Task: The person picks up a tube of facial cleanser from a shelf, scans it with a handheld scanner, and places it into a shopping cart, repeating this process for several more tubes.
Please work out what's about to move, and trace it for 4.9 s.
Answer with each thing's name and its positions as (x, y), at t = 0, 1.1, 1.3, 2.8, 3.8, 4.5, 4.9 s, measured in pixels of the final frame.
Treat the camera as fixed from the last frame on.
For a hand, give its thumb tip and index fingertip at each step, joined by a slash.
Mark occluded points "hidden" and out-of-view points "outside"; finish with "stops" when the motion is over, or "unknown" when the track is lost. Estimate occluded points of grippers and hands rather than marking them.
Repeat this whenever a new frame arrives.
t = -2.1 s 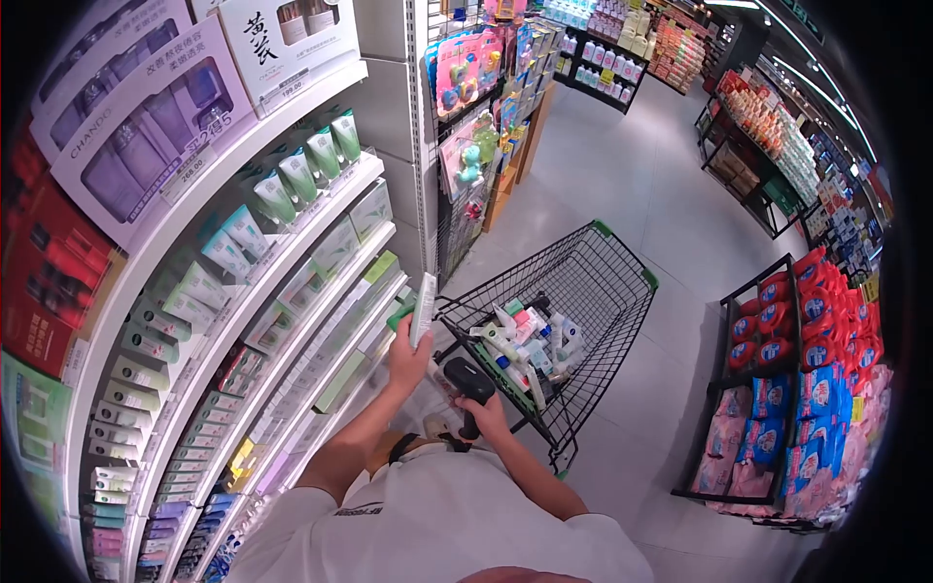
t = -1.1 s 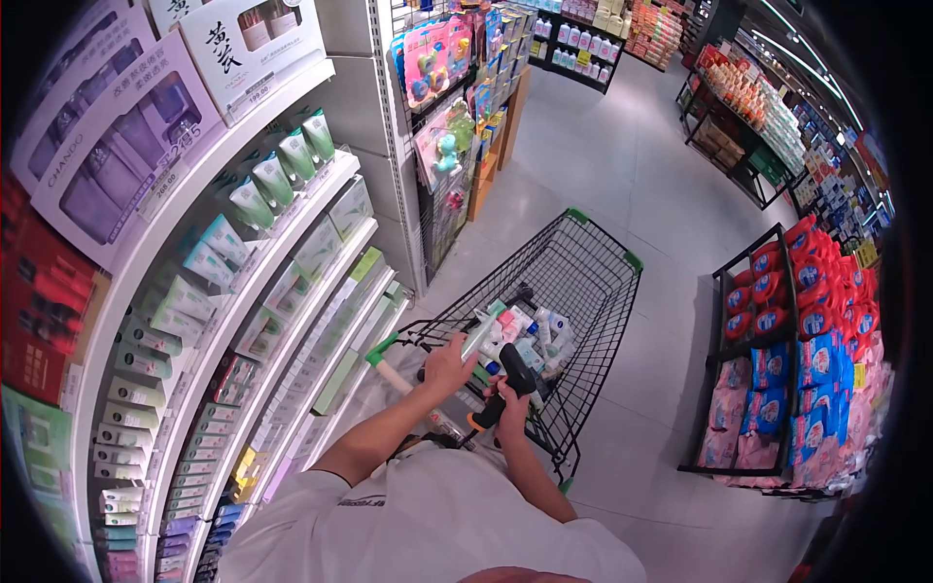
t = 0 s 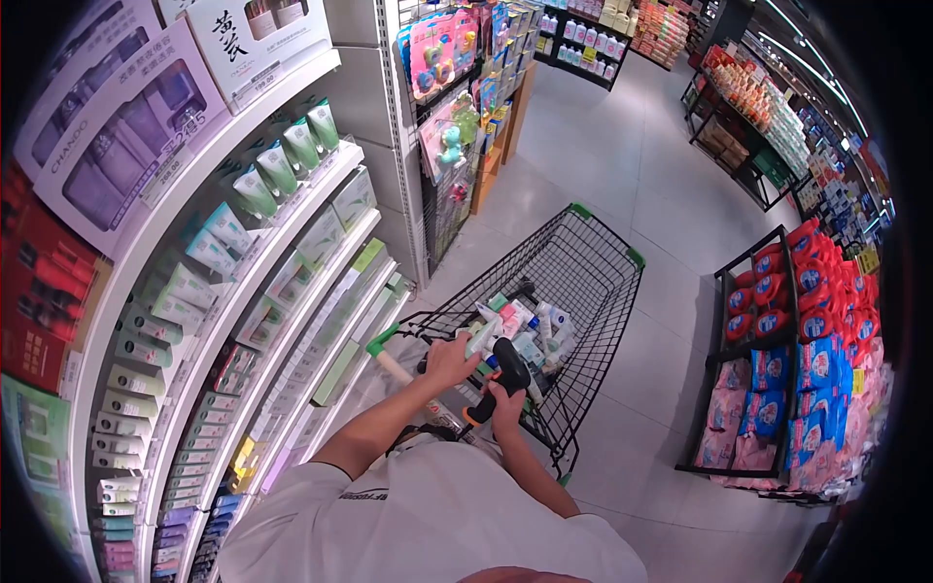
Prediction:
black handheld barcode scanner: (509, 369) (509, 367) (510, 368) (429, 374) hidden (380, 367) (379, 367)
pale green and white cleanser tube: (481, 338) (504, 325) (523, 318) hidden hidden hidden hidden
left hand: (479, 354)/(469, 335) (490, 333)/(483, 316) (497, 329)/(493, 313) (404, 345)/(406, 339) (116, 491)/(103, 481) (175, 331)/(162, 328) (188, 322)/(169, 317)
right hand: (493, 383)/(495, 375) (492, 383)/(494, 375) (494, 384)/(495, 376) (422, 400)/(420, 387) (382, 395)/(386, 392) (372, 388)/(376, 383) (377, 392)/(375, 383)

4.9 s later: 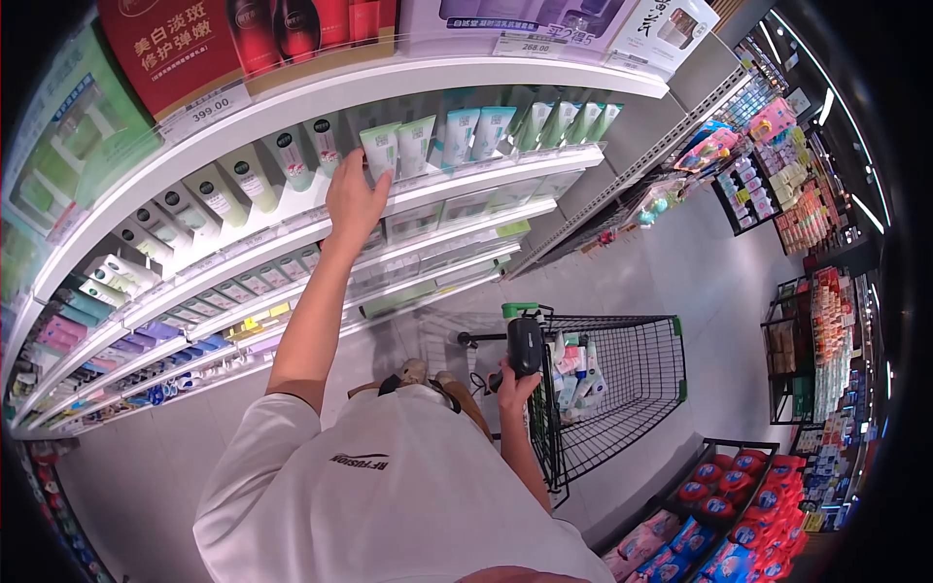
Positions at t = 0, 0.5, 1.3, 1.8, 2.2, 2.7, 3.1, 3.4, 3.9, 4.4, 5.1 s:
pale green and white cleanser tube: (380, 152) (381, 151) (379, 151) (375, 151) (368, 150) (360, 150) (360, 151) (355, 151) (347, 169) (490, 248) (520, 289)
left hand: (387, 174)/(365, 152) (389, 176)/(367, 161) (394, 175)/(370, 159) (391, 173)/(367, 159) (388, 170)/(363, 158) (386, 165)/(360, 155) (384, 162)/(361, 154) (382, 162)/(358, 152) (373, 174)/(352, 163) (484, 255)/(495, 255) (511, 282)/(543, 301)
right hand: (506, 364)/(508, 355) (506, 362)/(506, 359) (503, 358)/(512, 350) (504, 356)/(514, 348) (505, 351)/(515, 344) (503, 352)/(514, 345) (505, 350)/(514, 345) (504, 350)/(513, 344) (506, 349)/(511, 343) (522, 349)/(520, 344) (518, 362)/(519, 357)

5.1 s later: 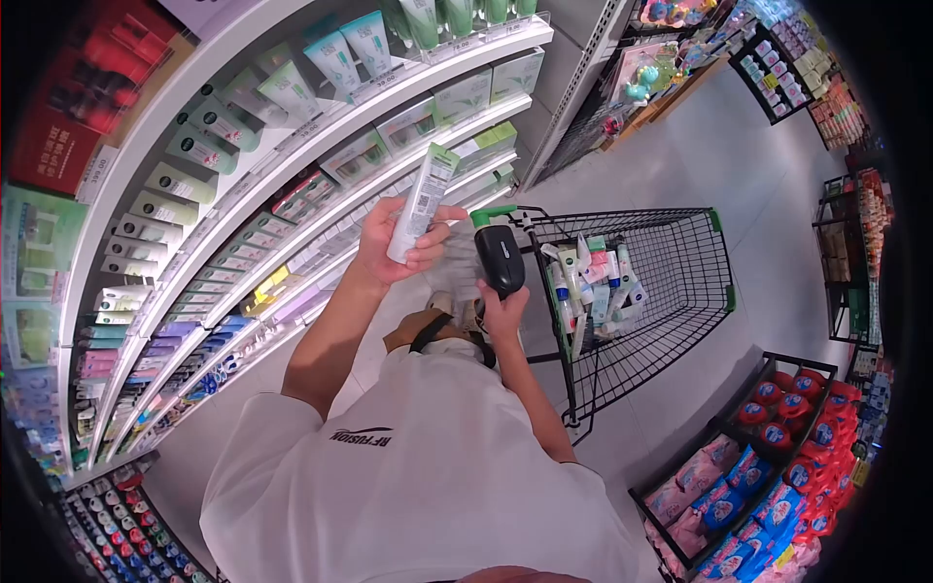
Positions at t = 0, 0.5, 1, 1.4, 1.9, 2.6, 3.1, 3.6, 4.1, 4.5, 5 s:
black handheld barcode scanner: (499, 259) (502, 264) (469, 281) (469, 290) (500, 285) (583, 297) (606, 294) (544, 254) (526, 237) (479, 233) (452, 252)
pale green and white cleanser tube: (421, 203) (454, 207) (462, 191) (464, 197) (561, 192) hidden hidden hidden hidden hidden hidden
left hand: (405, 198)/(463, 211) (440, 197)/(475, 202) (458, 196)/(456, 198) (452, 198)/(444, 208) (548, 207)/(559, 185) (585, 289)/(591, 269) (541, 291)/(540, 285) (512, 269)/(526, 251) (388, 191)/(380, 170) (288, 117)/(255, 114) (319, 96)/(271, 105)
right hand: (481, 286)/(483, 280) (489, 289)/(498, 274) (468, 299)/(478, 285) (472, 311)/(481, 297) (488, 307)/(501, 285) (560, 308)/(571, 300) (593, 299)/(586, 290) (524, 267)/(524, 258) (514, 249)/(509, 240) (473, 259)/(472, 247) (452, 283)/(459, 266)

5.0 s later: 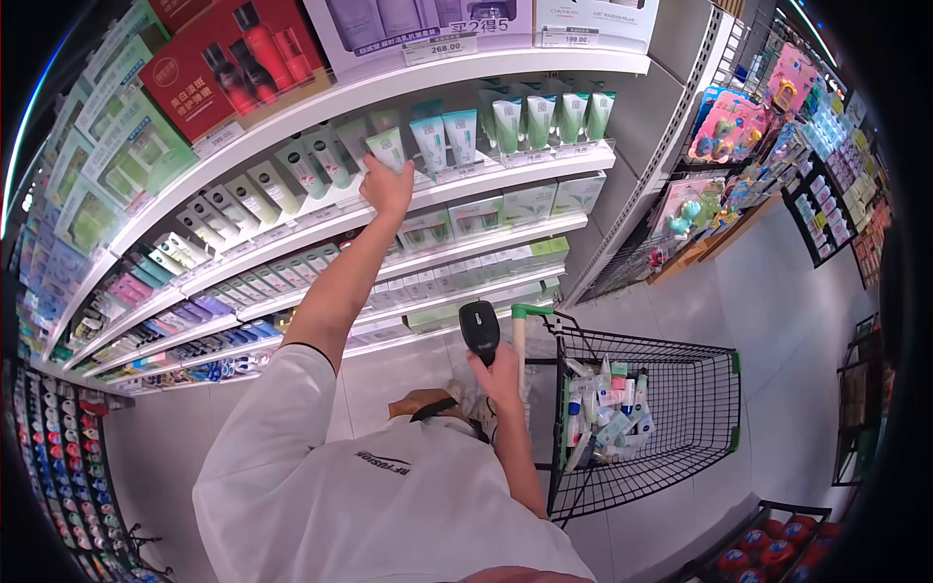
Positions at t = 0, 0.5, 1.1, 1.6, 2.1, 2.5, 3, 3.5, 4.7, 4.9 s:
black handheld barcode scanner: (480, 329) (466, 337) (474, 345) (470, 354) (540, 355) (608, 414) (605, 401) (605, 391) (607, 370) (606, 367)
pale green and white cleanser tube: (388, 150) (366, 143) (434, 263) (465, 280) (575, 300) (585, 343) (588, 364) (590, 347) hidden hidden
left hand: (412, 165)/(372, 157) (396, 158)/(363, 147) (429, 243)/(457, 256) (468, 283)/(472, 278) (568, 314)/(572, 311) (575, 363)/(580, 349) (578, 381)/(590, 357) (577, 360)/(583, 343) (554, 372)/(575, 358) (562, 373)/(581, 359)
right hand: (471, 355)/(481, 344) (467, 361)/(477, 345) (471, 369)/(472, 356) (473, 368)/(483, 358) (515, 360)/(523, 354) (596, 409)/(591, 404) (592, 402)/(588, 397) (585, 389)/(589, 383) (587, 368)/(590, 366) (584, 364)/(589, 363)

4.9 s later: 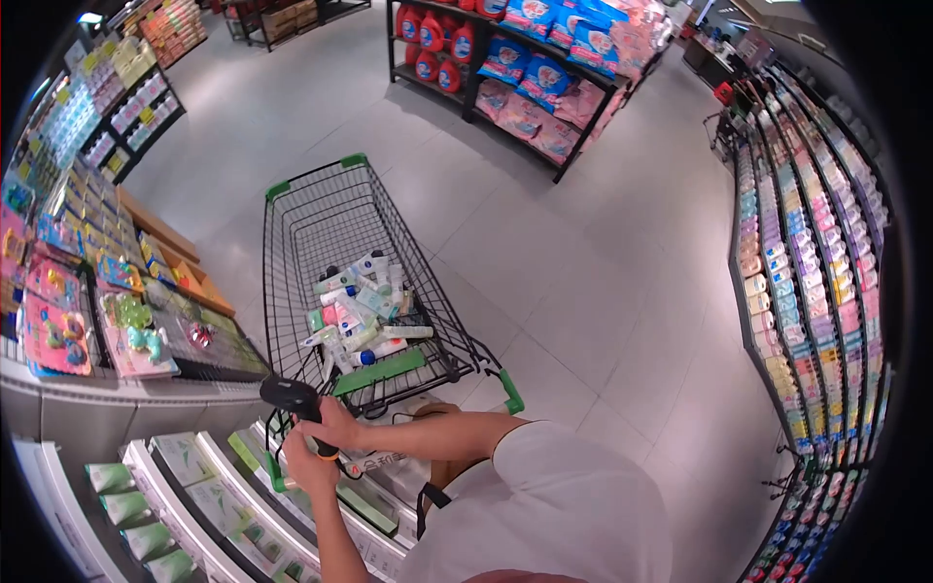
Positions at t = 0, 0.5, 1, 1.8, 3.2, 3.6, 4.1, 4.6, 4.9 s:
black handheld barcode scanner: (293, 399) (294, 397) (292, 416) (294, 486) (292, 506) stops
left hand: (325, 436)/(301, 425) (309, 449)/(293, 440) (320, 475)/(311, 471) (332, 488)/(305, 476) outside outside (155, 577)/(160, 580) outside outside
right hand: (301, 426)/(299, 417) (303, 426)/(296, 414) (307, 442)/(302, 425) (317, 500)/(304, 493) (318, 512)/(310, 503) stops

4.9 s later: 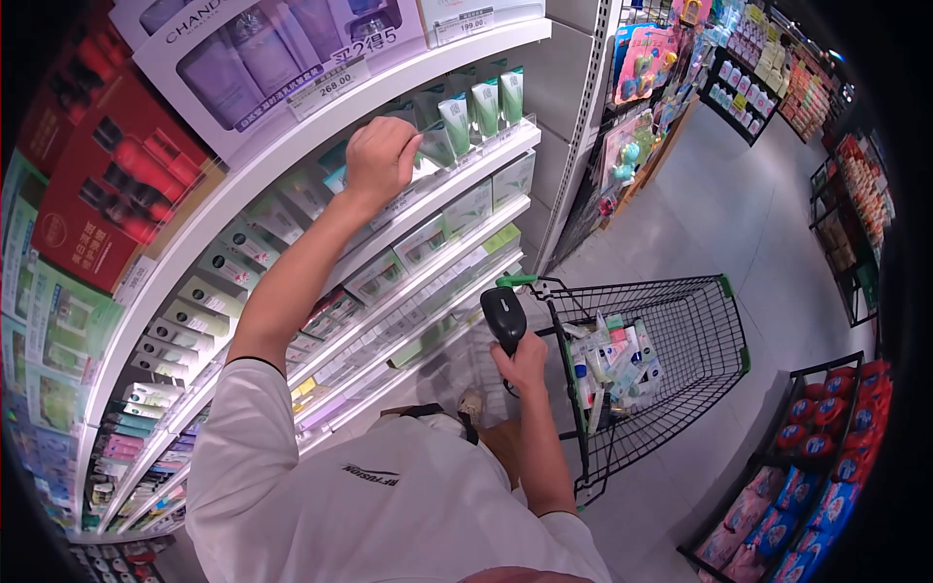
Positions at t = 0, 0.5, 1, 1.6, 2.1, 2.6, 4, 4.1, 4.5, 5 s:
black handheld barcode scanner: (504, 316) (508, 315) (522, 314) (518, 335) (519, 368) (614, 379) (653, 364) (655, 362) (664, 352) (667, 339)
green cleanser tube with silver cap: (434, 146) (379, 264) (436, 341) (443, 325) (456, 289) (545, 313) (642, 332) (647, 330) hidden hidden
left hand: (418, 138)/(412, 139) (337, 230)/(348, 230) (436, 282)/(459, 310) (462, 279)/(484, 310) (479, 250)/(495, 285) (558, 295)/(575, 308) (641, 347)/(647, 322) (647, 346)/(652, 321) (616, 346)/(623, 327) (625, 330)/(633, 306)
right hand: (495, 344)/(506, 337) (497, 344)/(507, 335) (506, 342)/(511, 330) (517, 366)/(510, 337) (519, 398)/(520, 385) (595, 394)/(597, 382) (636, 375)/(643, 366) (639, 374)/(646, 364) (644, 363)/(653, 352) (643, 354)/(657, 340)

